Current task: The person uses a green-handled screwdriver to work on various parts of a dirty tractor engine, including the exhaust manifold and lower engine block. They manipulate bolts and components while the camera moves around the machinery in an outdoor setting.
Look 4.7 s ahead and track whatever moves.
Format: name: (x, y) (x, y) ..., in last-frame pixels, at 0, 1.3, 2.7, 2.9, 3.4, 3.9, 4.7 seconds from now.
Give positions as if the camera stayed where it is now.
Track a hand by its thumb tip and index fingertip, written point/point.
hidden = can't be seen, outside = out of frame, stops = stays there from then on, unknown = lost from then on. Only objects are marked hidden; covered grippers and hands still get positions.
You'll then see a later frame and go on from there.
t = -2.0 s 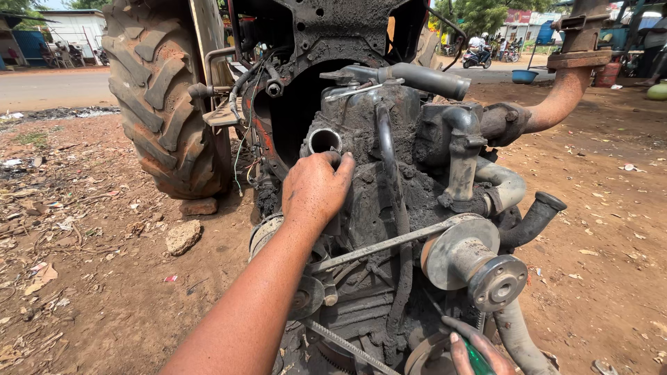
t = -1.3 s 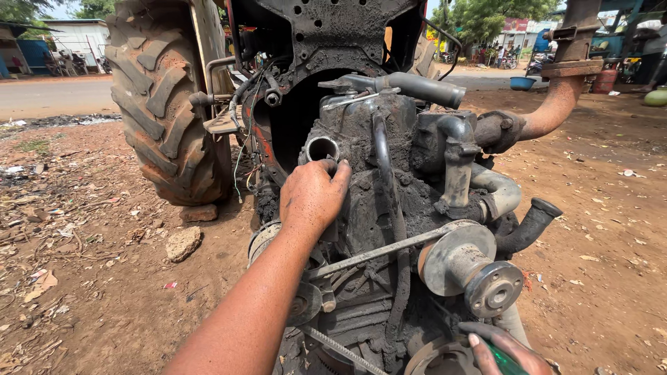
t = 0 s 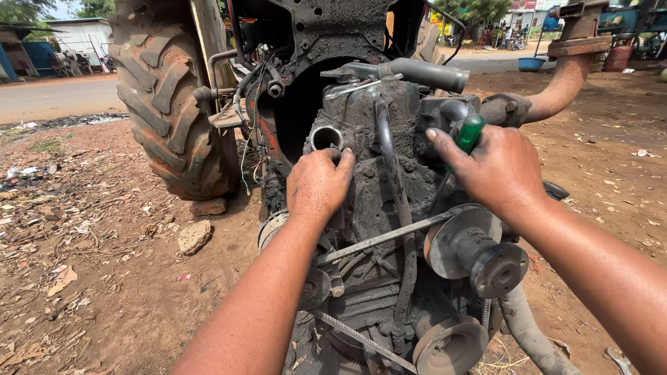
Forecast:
green-handled screwdriver: (463, 146) (437, 120) (476, 126) (465, 132) (469, 141) (466, 149) (477, 142)
left hand: (351, 147)/(341, 158) (366, 152)/(349, 161) (370, 149)/(355, 158) (368, 151)/(353, 159) (369, 154)/(354, 164) (368, 153)/(350, 160) (366, 157)/(349, 164)
right hand: (430, 127)/(453, 145) (427, 135)/(436, 111) (460, 132)/(453, 139) (448, 141)/(441, 149) (452, 146)/(442, 151) (447, 157)/(438, 162) (457, 148)/(452, 162)

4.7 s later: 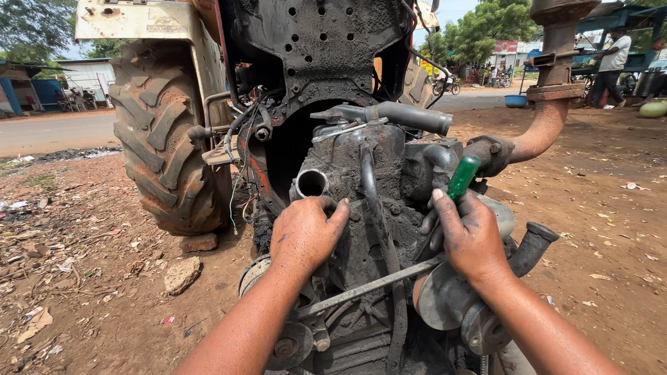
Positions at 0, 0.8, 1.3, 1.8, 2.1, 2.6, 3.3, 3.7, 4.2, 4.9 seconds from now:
green-handled screwdriver: (456, 189) (456, 192) (422, 209) (414, 216) (422, 203) (417, 213) (422, 227) (424, 225) (497, 179) (466, 214)
right hand: (438, 194)/(434, 208) (434, 198)/(425, 208) (404, 223)/(411, 227) (394, 231)/(411, 235) (404, 215)/(411, 222) (399, 227)/(405, 228) (395, 231)/(406, 232) (399, 229)/(413, 232) (457, 170)/(456, 187) (430, 208)/(433, 229)

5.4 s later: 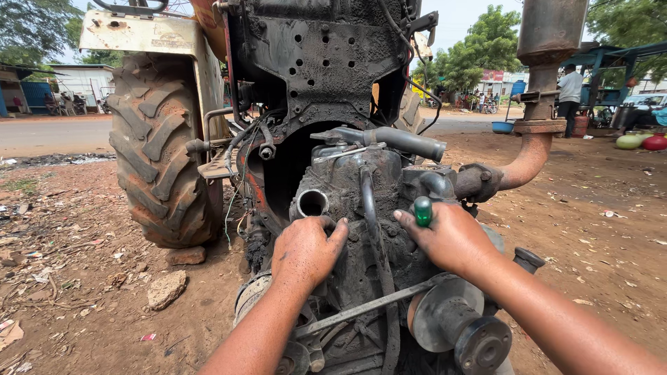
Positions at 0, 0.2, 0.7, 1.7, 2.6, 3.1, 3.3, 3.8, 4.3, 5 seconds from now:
green-handled screwdriver: (423, 217) (414, 205) (412, 215) (401, 204) (402, 237) (420, 221) (417, 225) (429, 225) (436, 208) (391, 231)
right hand: (396, 215)/(421, 233) (391, 210)/(415, 227) (389, 220)/(411, 235) (398, 222)/(411, 197) (407, 253)/(401, 221) (411, 232)/(415, 222) (406, 241)/(414, 235) (415, 239)/(417, 232) (420, 219)/(422, 215) (392, 248)/(388, 215)

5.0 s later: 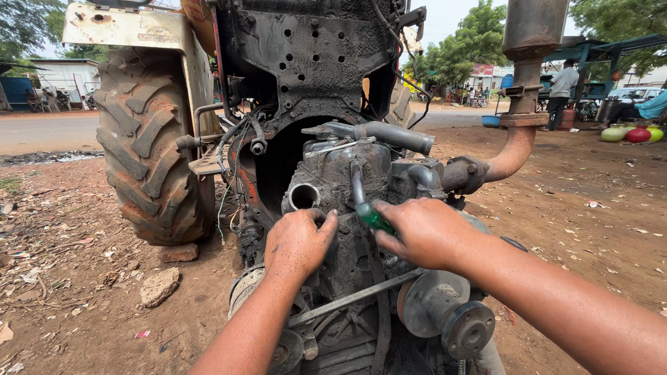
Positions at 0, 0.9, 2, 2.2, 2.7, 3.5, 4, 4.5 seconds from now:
green-handled screwdriver: (379, 222) (375, 209) (375, 219) (378, 203) (411, 161) (401, 180) (411, 193) (418, 197)
left hand: (336, 215)/(322, 227) (338, 216)/(324, 224) (335, 217)/(323, 225) (337, 220)/(324, 226) (337, 216)/(322, 223) (348, 216)/(331, 223) (353, 210)/(338, 208) (358, 208)/(344, 195)
right hand: (381, 238)/(377, 207) (376, 227)/(380, 204) (381, 238)/(377, 209) (372, 221)/(379, 195) (387, 172)/(389, 163) (391, 190)/(398, 183) (395, 199)/(398, 185) (391, 202)/(401, 181)

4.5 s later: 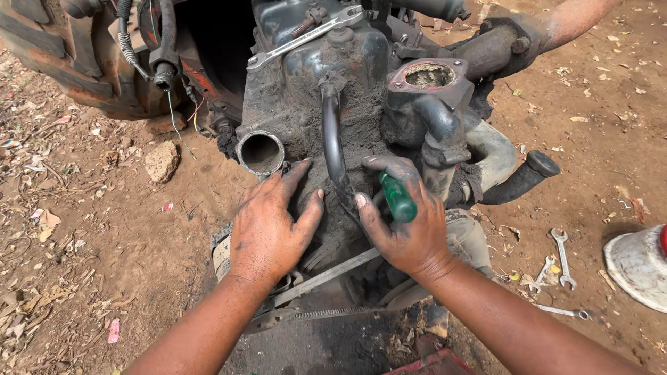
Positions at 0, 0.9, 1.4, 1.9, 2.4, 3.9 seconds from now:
green-handled screwdriver: (394, 192) (435, 208) (378, 227) (379, 193) (341, 178) (381, 153)
left hand: (318, 199)/(301, 165) (313, 204)/(296, 172) (308, 212)/(292, 178) (304, 217)/(289, 181) (302, 220)/(289, 182) (297, 211)/(284, 180)
right hand: (358, 200)/(374, 163) (396, 200)/(387, 178) (358, 208)/(351, 198) (360, 189)/(362, 173) (337, 182)/(340, 152) (355, 155)/(365, 146)

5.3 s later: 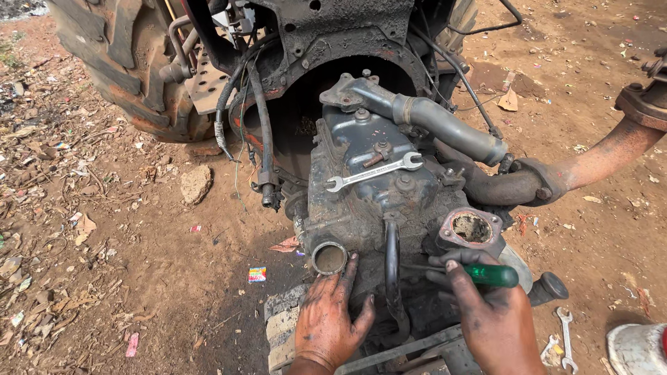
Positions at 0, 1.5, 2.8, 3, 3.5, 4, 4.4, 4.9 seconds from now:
green-handled screwdriver: (474, 273) (449, 262) (508, 220) (480, 236) (401, 281) (410, 273) (413, 296) (386, 299)
left hand: (370, 301)/(350, 255) (371, 298)/(351, 252) (363, 276)/(347, 243) (356, 271)/(344, 239) (302, 274)/(291, 246) (303, 276)/(293, 266) (308, 280)/(301, 281) (313, 280)/(303, 283)
right hand: (451, 273)/(445, 264) (427, 263)/(423, 258) (513, 215)/(498, 218) (476, 204)/(465, 210) (364, 243)/(373, 244) (383, 281)/(387, 271) (374, 300)/(382, 289) (360, 285)/(373, 283)

